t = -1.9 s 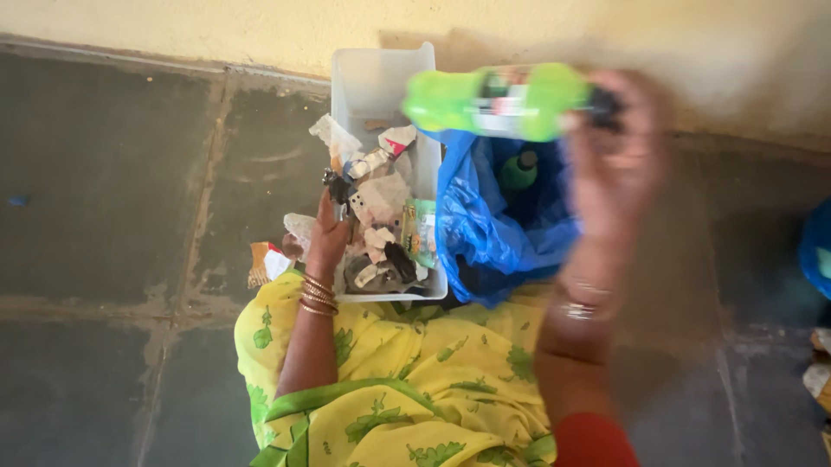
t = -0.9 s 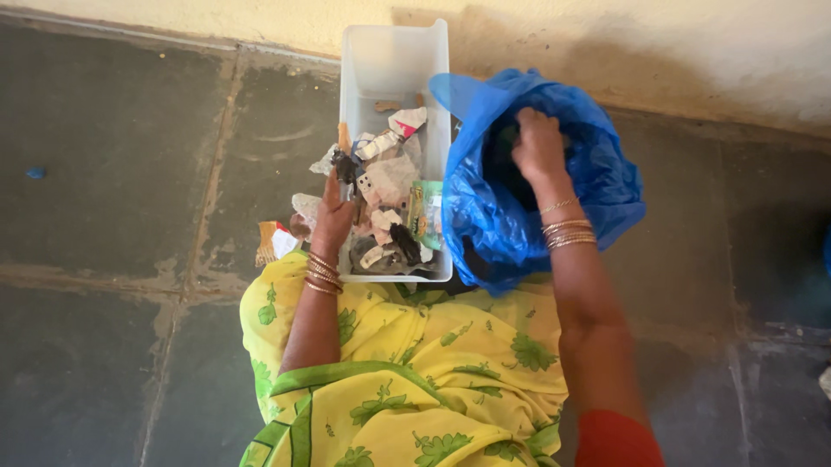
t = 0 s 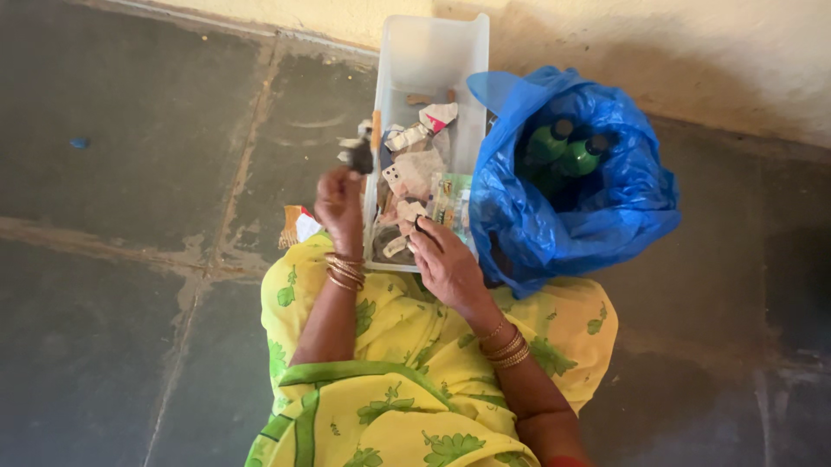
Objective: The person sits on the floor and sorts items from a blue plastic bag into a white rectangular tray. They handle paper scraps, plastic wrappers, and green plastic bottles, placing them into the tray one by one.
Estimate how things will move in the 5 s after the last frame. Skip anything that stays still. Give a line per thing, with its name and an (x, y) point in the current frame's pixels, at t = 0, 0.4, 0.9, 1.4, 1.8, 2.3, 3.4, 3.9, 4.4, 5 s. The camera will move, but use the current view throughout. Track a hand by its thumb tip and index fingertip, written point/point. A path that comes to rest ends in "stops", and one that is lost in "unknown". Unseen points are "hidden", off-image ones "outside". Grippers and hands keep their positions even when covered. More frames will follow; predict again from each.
crumpled black and white wrapper: (361, 156) (388, 171) (423, 190) stops
white bubble wrap scrap: (336, 197) (336, 197) (336, 197) (354, 194) (337, 210) (365, 151) (457, 200) (569, 160) (535, 141) (535, 141)
crumpled pink scrap: hidden hidden hidden hidden hidden hidden (423, 225) (430, 205) (460, 203) (501, 199)
white card scrap: (306, 227) (306, 227) hidden hidden hidden hidden hidden hidden (437, 209) (440, 211)
left hand: (364, 182)/(360, 177) (408, 207)/(406, 177) (343, 228)/(340, 210) (361, 229)/(360, 202) (319, 210)/(306, 202) (348, 172)/(357, 170) (425, 212)/(439, 199) (418, 206)/(431, 189) (431, 212)/(446, 188) (432, 213)/(438, 200)
right hand: (416, 250)/(414, 233) (421, 253)/(417, 237) (425, 248)/(424, 230) (424, 247)/(421, 226) (422, 249)/(420, 228) (422, 236)/(427, 215) (498, 226)/(498, 217) (576, 211)/(590, 195) (447, 236)/(460, 200) (523, 226)/(519, 213)

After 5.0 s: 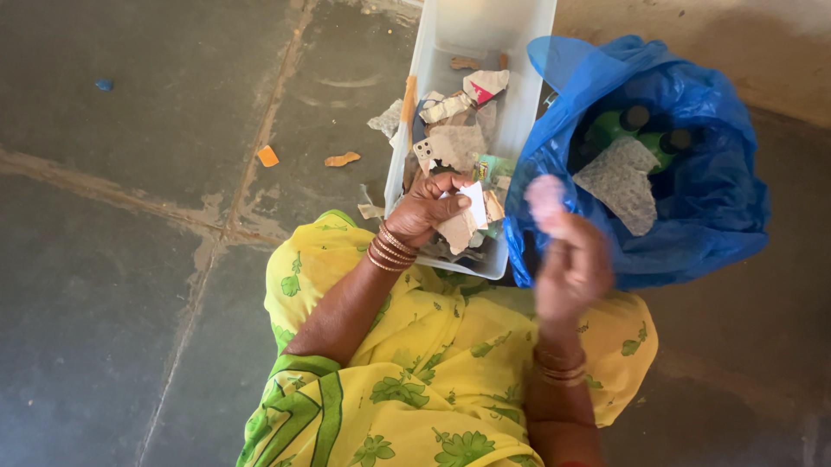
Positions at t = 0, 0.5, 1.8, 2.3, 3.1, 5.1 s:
crumpled pink scrap: (545, 197) (667, 197) (659, 204) hidden hidden hidden
brown cardboard scrap: (457, 231) (454, 232) (639, 233) (620, 178) hidden hidden
white card scrap: (474, 204) (473, 202) (468, 185) (473, 192) (569, 245) hidden
left hand: (465, 203)/(473, 189) (464, 201)/(465, 191) (456, 185)/(454, 180) (460, 193)/(460, 186) (470, 206)/(478, 202) (302, 105)/(306, 90)
right hand: (568, 231)/(566, 219) (606, 224)/(610, 204) (682, 267)/(692, 264) (635, 235)/(646, 219) (588, 261)/(584, 259) (664, 230)/(675, 216)

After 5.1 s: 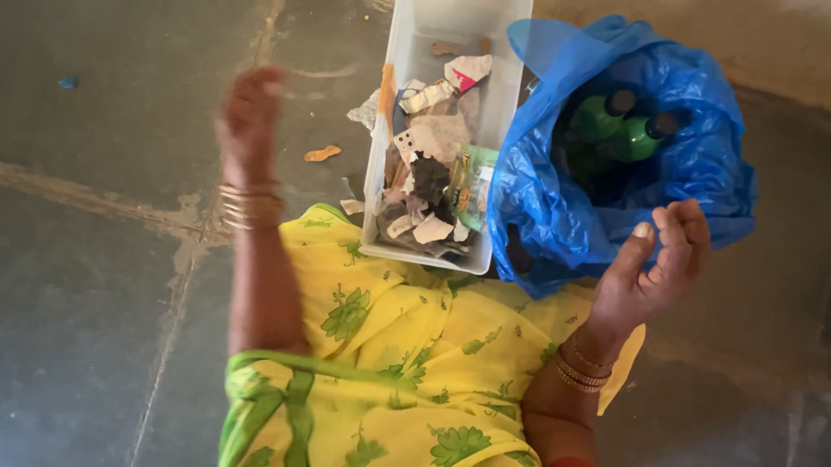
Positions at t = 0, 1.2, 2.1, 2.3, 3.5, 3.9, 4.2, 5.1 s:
crumpled black and white wrapper: (430, 178) (430, 178) hidden hidden hidden hidden hidden (417, 202)
green Puffs snack packet: (474, 185) (474, 185) hidden hidden hidden (409, 114) (416, 133) (465, 153)
left hand: (270, 103)/(274, 87) (342, 183)/(351, 182) (444, 245)/(474, 178) (446, 243)/(473, 185) (450, 202)/(447, 193) (423, 142)/(423, 125) (423, 156)/(424, 135) (421, 178)/(426, 172)
right hand: (649, 226)/(659, 211) (650, 226)/(650, 213) (666, 253)/(670, 242) (651, 253)/(654, 239) (607, 243)/(608, 232) (518, 235)/(520, 221) (478, 206)/(490, 181) (510, 200)/(515, 191)

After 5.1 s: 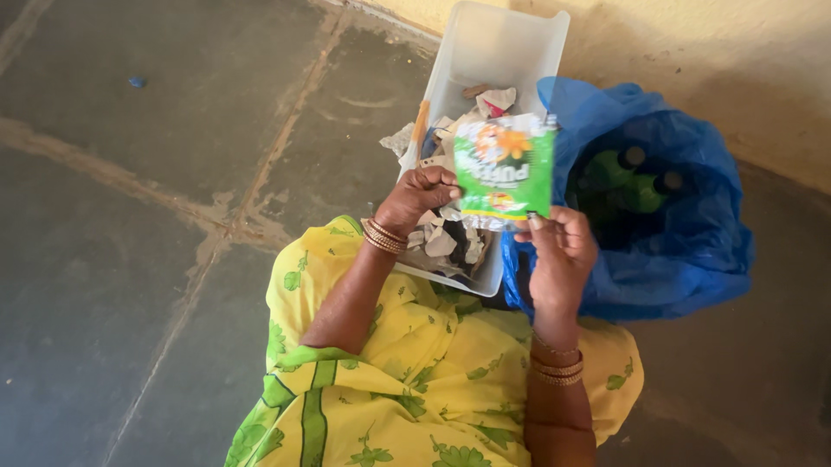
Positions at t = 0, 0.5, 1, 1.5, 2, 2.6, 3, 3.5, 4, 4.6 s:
green Puffs snack packet: (504, 171) (682, 208) (600, 222) (597, 220) (603, 221) (618, 221) stops
right hand: (539, 218)/(545, 211) (701, 264)/(706, 254) (614, 256)/(610, 239) (618, 251)/(620, 231) (626, 242)/(630, 224) (646, 231)/(648, 223) (647, 232)/(648, 223) (645, 231)/(648, 223) (648, 231)/(649, 221) (577, 238)/(578, 223)

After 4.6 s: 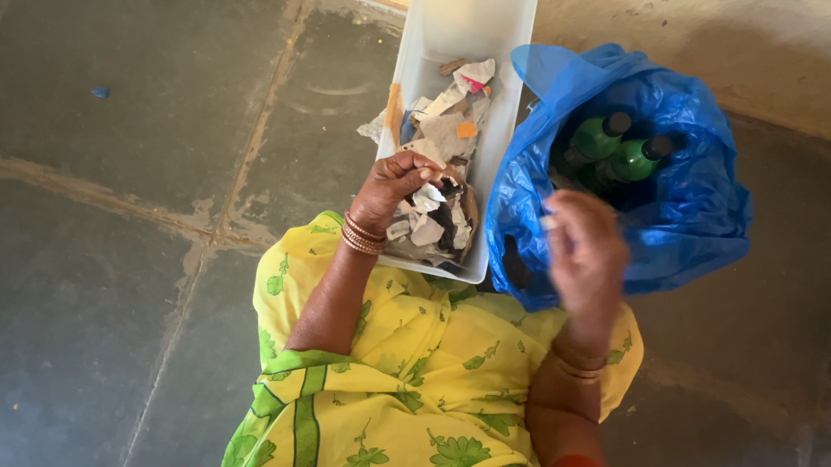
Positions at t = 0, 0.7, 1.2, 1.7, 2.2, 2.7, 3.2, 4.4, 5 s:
crumpled black and white wrapper: (431, 196) (434, 212) (446, 215) (486, 210) (554, 188) (533, 182) (624, 186) hidden hidden
small tan oblong scrap: hidden (440, 195) (432, 184) (434, 178) (432, 178) (439, 176) (436, 173) (474, 212) (589, 184)
left hand: (428, 174)/(436, 171) (430, 187)/(440, 186) (426, 176)/(437, 173) (428, 176)/(443, 158) (429, 178)/(442, 160) (430, 173)/(442, 164) (430, 178)/(445, 152) (448, 214)/(468, 196) (442, 228)/(454, 202)
right hand: (550, 216)/(550, 201) (432, 238)/(460, 189) (459, 234)/(459, 232) (500, 222)/(492, 211) (567, 209)/(562, 194) (551, 212)/(543, 193) (645, 208)/(648, 192) (500, 232)/(498, 218) (649, 214)/(650, 204)

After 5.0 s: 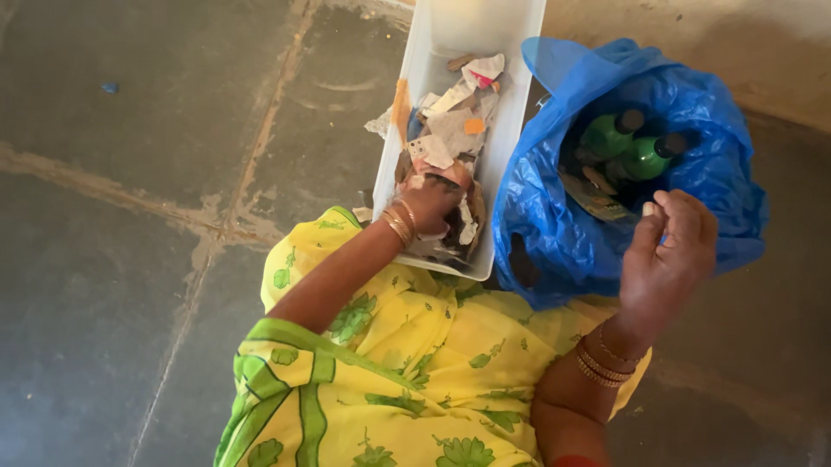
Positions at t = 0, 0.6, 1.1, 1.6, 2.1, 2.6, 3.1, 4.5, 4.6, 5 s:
black wrapper with white end: hidden hidden (422, 157) (427, 166) (417, 165) (427, 170) (459, 183) (664, 196) (651, 199) (652, 198)
small clear plastic pouch: hidden hidden (462, 204) (461, 215) (477, 194) (625, 174) (595, 176) stops
pink plastic film: hidden hidden (463, 150) (469, 176) (474, 164) (452, 228) hidden hidden hidden hidden
white paper scrap: hidden hidden (433, 199) (446, 212) (445, 207) (444, 208) (451, 222) (455, 219) stops
left hand: (446, 223)/(457, 196) (451, 209)/(456, 202) (441, 177)/(439, 161) (446, 194)/(447, 160) (437, 188)/(440, 165) (449, 187)/(451, 172) (466, 203)/(474, 190) (465, 196)/(474, 195) stops
right hand: (656, 210)/(658, 199) (620, 200)/(623, 192) (517, 213)/(520, 195) (460, 238)/(498, 175) (506, 218)/(510, 202) (654, 201)/(657, 193) (542, 207)/(547, 189) (710, 216)/(725, 202) (704, 217)/(723, 199) (497, 218)/(508, 188)

